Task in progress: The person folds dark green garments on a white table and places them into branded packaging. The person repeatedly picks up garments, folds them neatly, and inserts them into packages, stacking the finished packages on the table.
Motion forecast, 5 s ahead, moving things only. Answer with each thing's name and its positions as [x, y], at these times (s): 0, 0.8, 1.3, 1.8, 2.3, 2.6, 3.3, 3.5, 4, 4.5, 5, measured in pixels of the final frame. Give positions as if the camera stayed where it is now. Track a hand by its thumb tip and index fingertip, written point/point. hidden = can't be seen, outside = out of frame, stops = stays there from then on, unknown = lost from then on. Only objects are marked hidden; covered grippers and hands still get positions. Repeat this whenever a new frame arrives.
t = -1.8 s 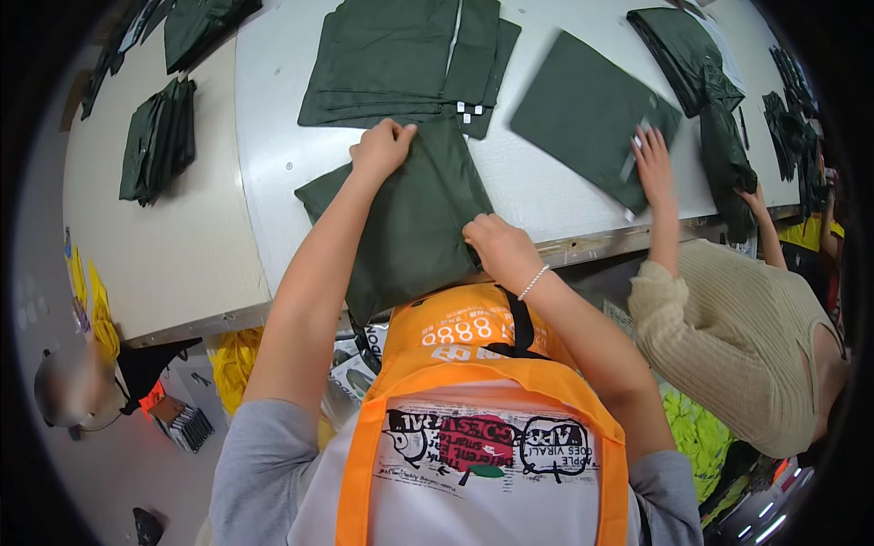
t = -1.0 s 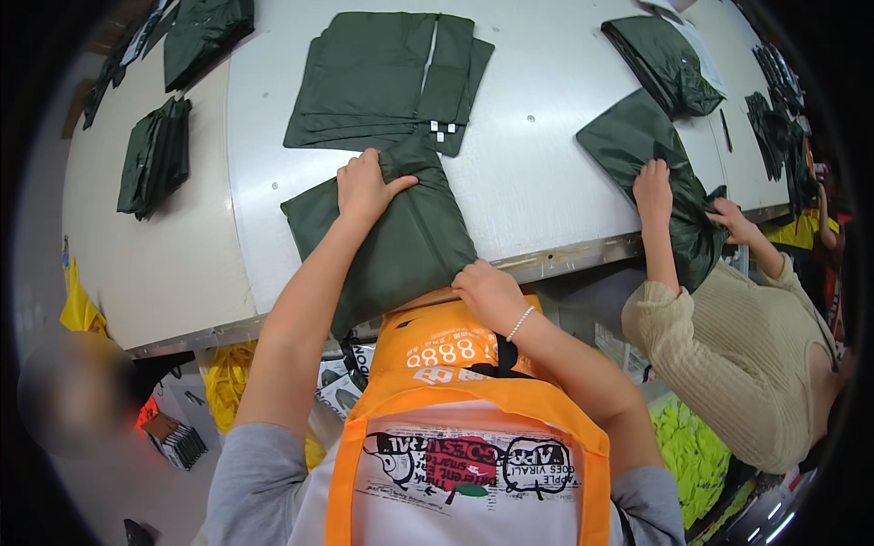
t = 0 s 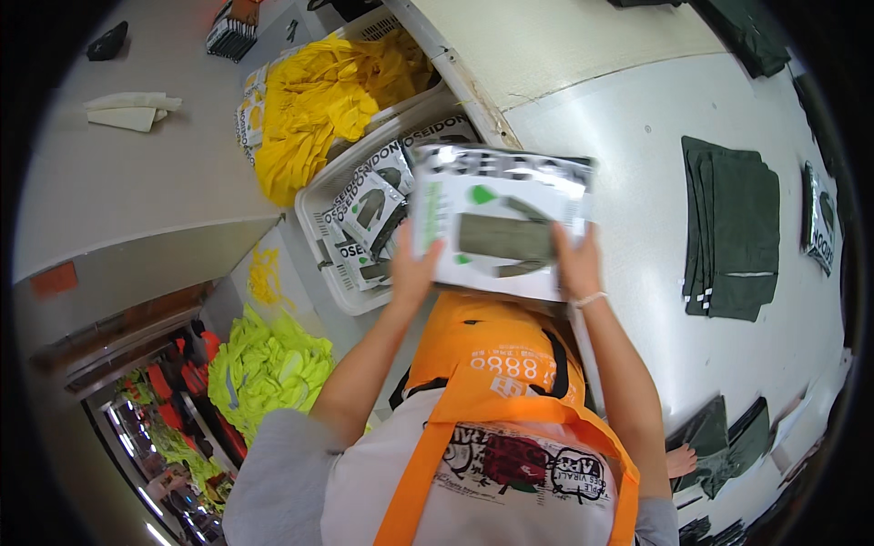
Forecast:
folded dark green garment: [744, 33] [744, 33] [736, 21] [745, 50] [646, 112] [600, 125] [586, 234] [617, 218] [709, 343] [689, 421] [687, 378]
green pouch with branded front: [737, 229] [737, 229] [737, 229] [737, 229] [737, 229] [737, 229] [737, 229] [737, 229] [737, 229] [713, 276] [701, 226]
stack of flat green pouches: [721, 229] [721, 229] [721, 229] [721, 229] [721, 229] [721, 229] [721, 229] [721, 229] [721, 229] [716, 237] [716, 210]
left hand: [438, 243]/[412, 221] [602, 79]/[600, 55] [678, 120]/[678, 83] [700, 85]/[679, 68] [596, 116]/[587, 114] [539, 107]/[521, 117] [509, 242]/[499, 213] [536, 229]/[533, 201] [620, 360]/[652, 348] [684, 330]/[698, 316] [672, 203]/[684, 205]
right hand: [554, 224]/[569, 223] [709, 225]/[723, 224] [746, 57]/[753, 81] [736, 100]/[735, 103] [724, 163]/[716, 174] [619, 148]/[635, 171] [592, 269]/[630, 273] [596, 249]/[650, 252] [657, 313]/[678, 342] [653, 419]/[655, 416] [641, 382]/[668, 400]

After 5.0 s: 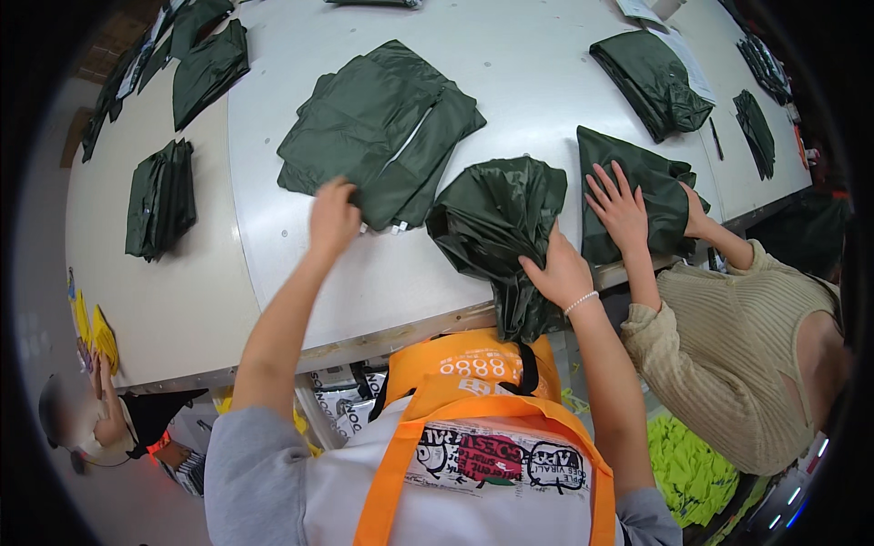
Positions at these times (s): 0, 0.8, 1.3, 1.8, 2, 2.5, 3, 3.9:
folded dark green garment: [505, 235] [501, 228] [501, 223] [502, 213] [521, 215] [419, 340] [413, 289] [484, 273]
green pouch with branded front: [389, 143] [344, 229] [346, 229] [339, 231] [349, 229] [351, 230] [371, 206] [355, 263]
left hand: [350, 204]/[352, 187] [417, 281]/[403, 263] [483, 244]/[489, 251] [416, 250]/[416, 245] [371, 268]/[339, 244] [360, 258]/[355, 257] [342, 303]/[340, 290] [446, 225]/[423, 221]
right hand: [525, 260]/[560, 216] [517, 245]/[553, 202] [511, 247]/[553, 207] [514, 254]/[547, 198] [536, 248]/[545, 204] [480, 350]/[441, 293] [445, 298]/[440, 236] [451, 284]/[440, 257]

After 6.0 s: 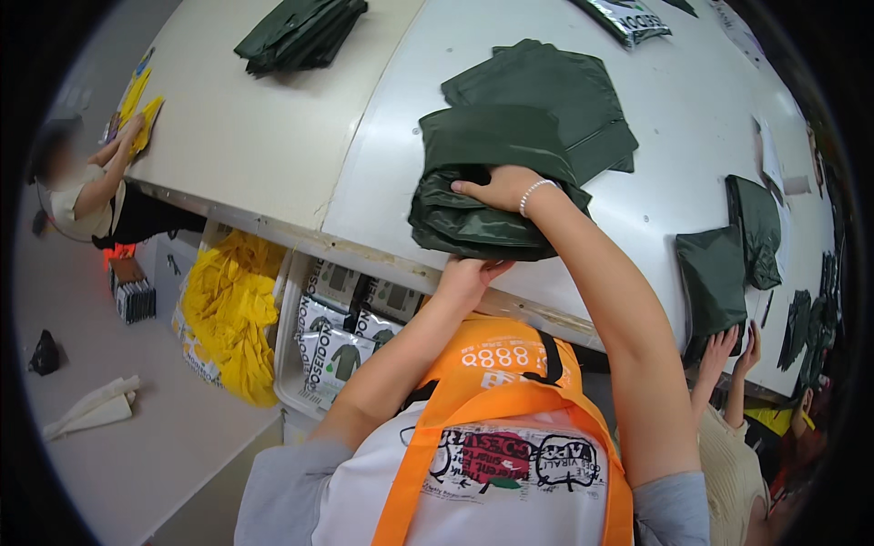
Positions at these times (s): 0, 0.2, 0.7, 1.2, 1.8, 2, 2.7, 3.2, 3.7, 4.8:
folded dark green garment: [481, 221] [500, 185] [521, 186] [530, 189] [552, 194] [565, 211] [573, 231] [586, 209] [596, 225] hidden
green pouch with branded front: [492, 143] [497, 133] [511, 135] [526, 144] [519, 144] [528, 150] [518, 181] [532, 181] [550, 195] [528, 227]
left hand: [494, 243]/[495, 225] [486, 225]/[496, 207] [522, 233]/[552, 186] [517, 193]/[570, 167] [543, 214]/[571, 184] [538, 211]/[591, 194] [549, 253]/[579, 238] [568, 225]/[595, 211] [560, 281]/[571, 271] [576, 283]/[583, 238]
right hand: [457, 193]/[481, 169] [520, 261]/[524, 275] [529, 224]/[516, 214] [532, 227]/[520, 224] [547, 231]/[547, 229] [560, 243]/[566, 242] [586, 268]/[583, 257] [530, 280]/[530, 277] [564, 295]/[564, 295] [582, 306]/[586, 320]

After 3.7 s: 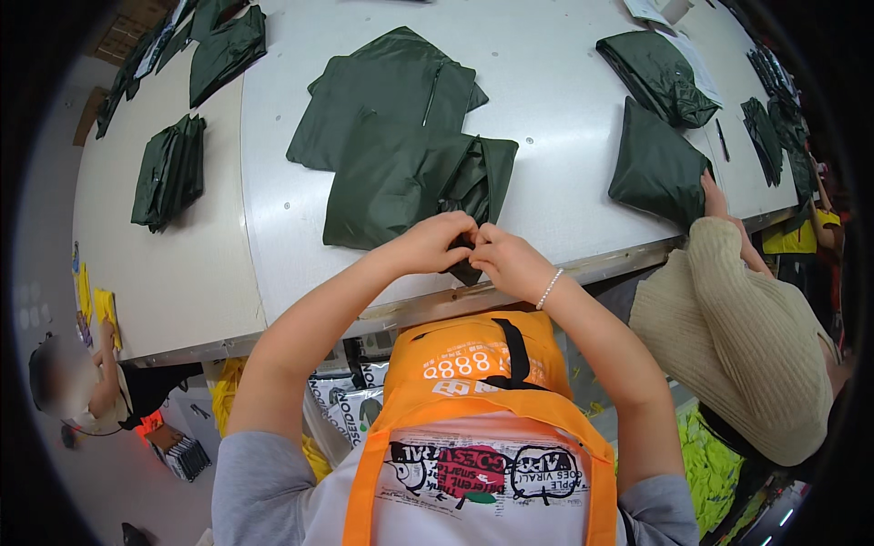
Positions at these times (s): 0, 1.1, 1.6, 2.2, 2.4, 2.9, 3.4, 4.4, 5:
green pouch with branded front: [407, 188] [417, 224] [424, 251] [410, 249] [407, 253] [411, 252] [417, 250] [405, 226] [425, 250]
left hand: [467, 255]/[471, 240] [497, 242]/[476, 199] [483, 250]/[484, 209] [430, 214]/[421, 174] [436, 211]/[429, 176] [440, 183]/[435, 172] [442, 169]/[437, 175] [490, 239]/[459, 209] [412, 303]/[359, 307]
right hand: [476, 266]/[477, 266] [509, 261]/[524, 270] [506, 213]/[504, 185] [466, 219]/[463, 215] [451, 224]/[448, 220] [455, 173]/[451, 169] [458, 191]/[459, 192] [528, 271]/[514, 271] [479, 230]/[485, 219]

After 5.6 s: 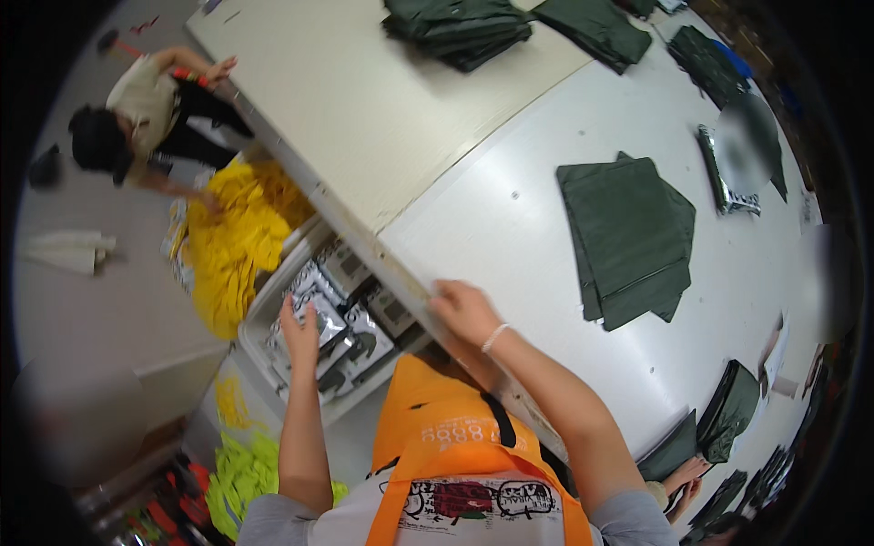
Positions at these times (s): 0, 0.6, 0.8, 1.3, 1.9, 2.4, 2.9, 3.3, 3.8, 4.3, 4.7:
folded dark green garment: [594, 30] [594, 30] [600, 37] [617, 33] [598, 304] [571, 374] [608, 378] [614, 367] [629, 425] [631, 447] [571, 432]
green pouch with branded front: [621, 243] [621, 243] [621, 243] [621, 243] [621, 243] [621, 243] [621, 243] [621, 243] [615, 237] [564, 312] [588, 297]
left hand: [309, 304]/[290, 295] [570, 67]/[572, 86] [582, 34]/[570, 54] [602, 25]/[599, 28] [506, 313]/[508, 303] [492, 377]/[479, 330] [543, 387]/[560, 356] [535, 434]/[561, 403] [629, 322]/[644, 294] [543, 355]/[553, 345] [572, 322]/[572, 319]
right hand: [436, 301]/[438, 287] [664, 229]/[681, 222] [655, 231]/[675, 224] [653, 228]/[674, 222] [627, 338]/[599, 329] [541, 396]/[589, 386] [548, 351]/[595, 346] [535, 372]/[592, 344] [588, 438]/[597, 438] [586, 462]/[594, 456] [540, 460]/[563, 434]

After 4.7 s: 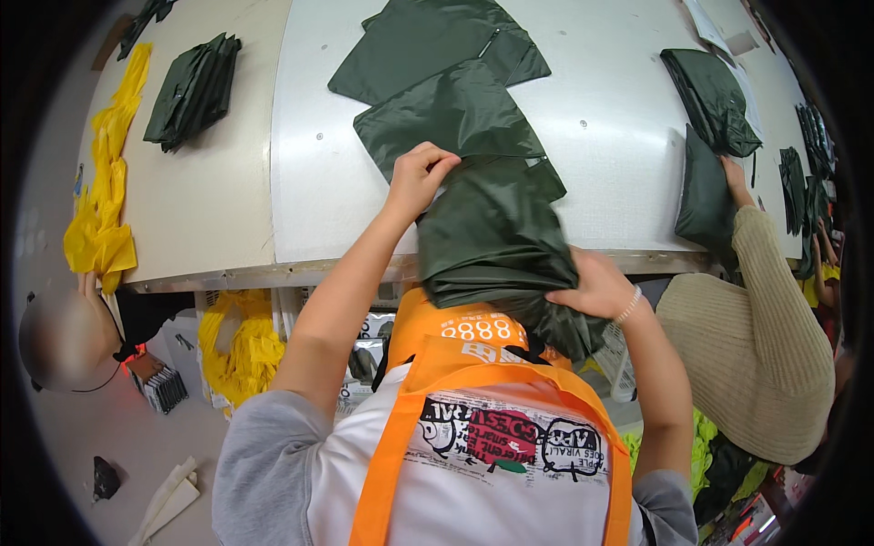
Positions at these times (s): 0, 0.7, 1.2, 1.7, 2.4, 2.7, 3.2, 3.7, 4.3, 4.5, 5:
folded dark green garment: [498, 248] [490, 199] [523, 222] [491, 271] [495, 205] [433, 204] [425, 228] [434, 234] [427, 199] [433, 197] [458, 175]
green pouch with branded front: [457, 130] [461, 111] [444, 148] [426, 150] [475, 102] [417, 117] [414, 129] [426, 140] [405, 126] stops
left hand: [453, 161]/[451, 159] [412, 197]/[405, 202] [482, 254]/[468, 249] [526, 232]/[526, 222] [454, 234]/[457, 194] [437, 221]/[444, 210] [428, 225]/[433, 214] [432, 233]/[437, 223] [426, 228]/[431, 213] [426, 229]/[425, 218] [458, 233]/[479, 190]
right hand: [552, 296]/[553, 254] [517, 227]/[533, 192] [508, 208]/[516, 164] [482, 228]/[486, 210] [496, 147]/[501, 140] [450, 143]/[475, 156] [411, 175]/[417, 181] [390, 157]/[393, 136] [486, 243]/[482, 245] [463, 219]/[455, 213] [461, 211]/[448, 207]

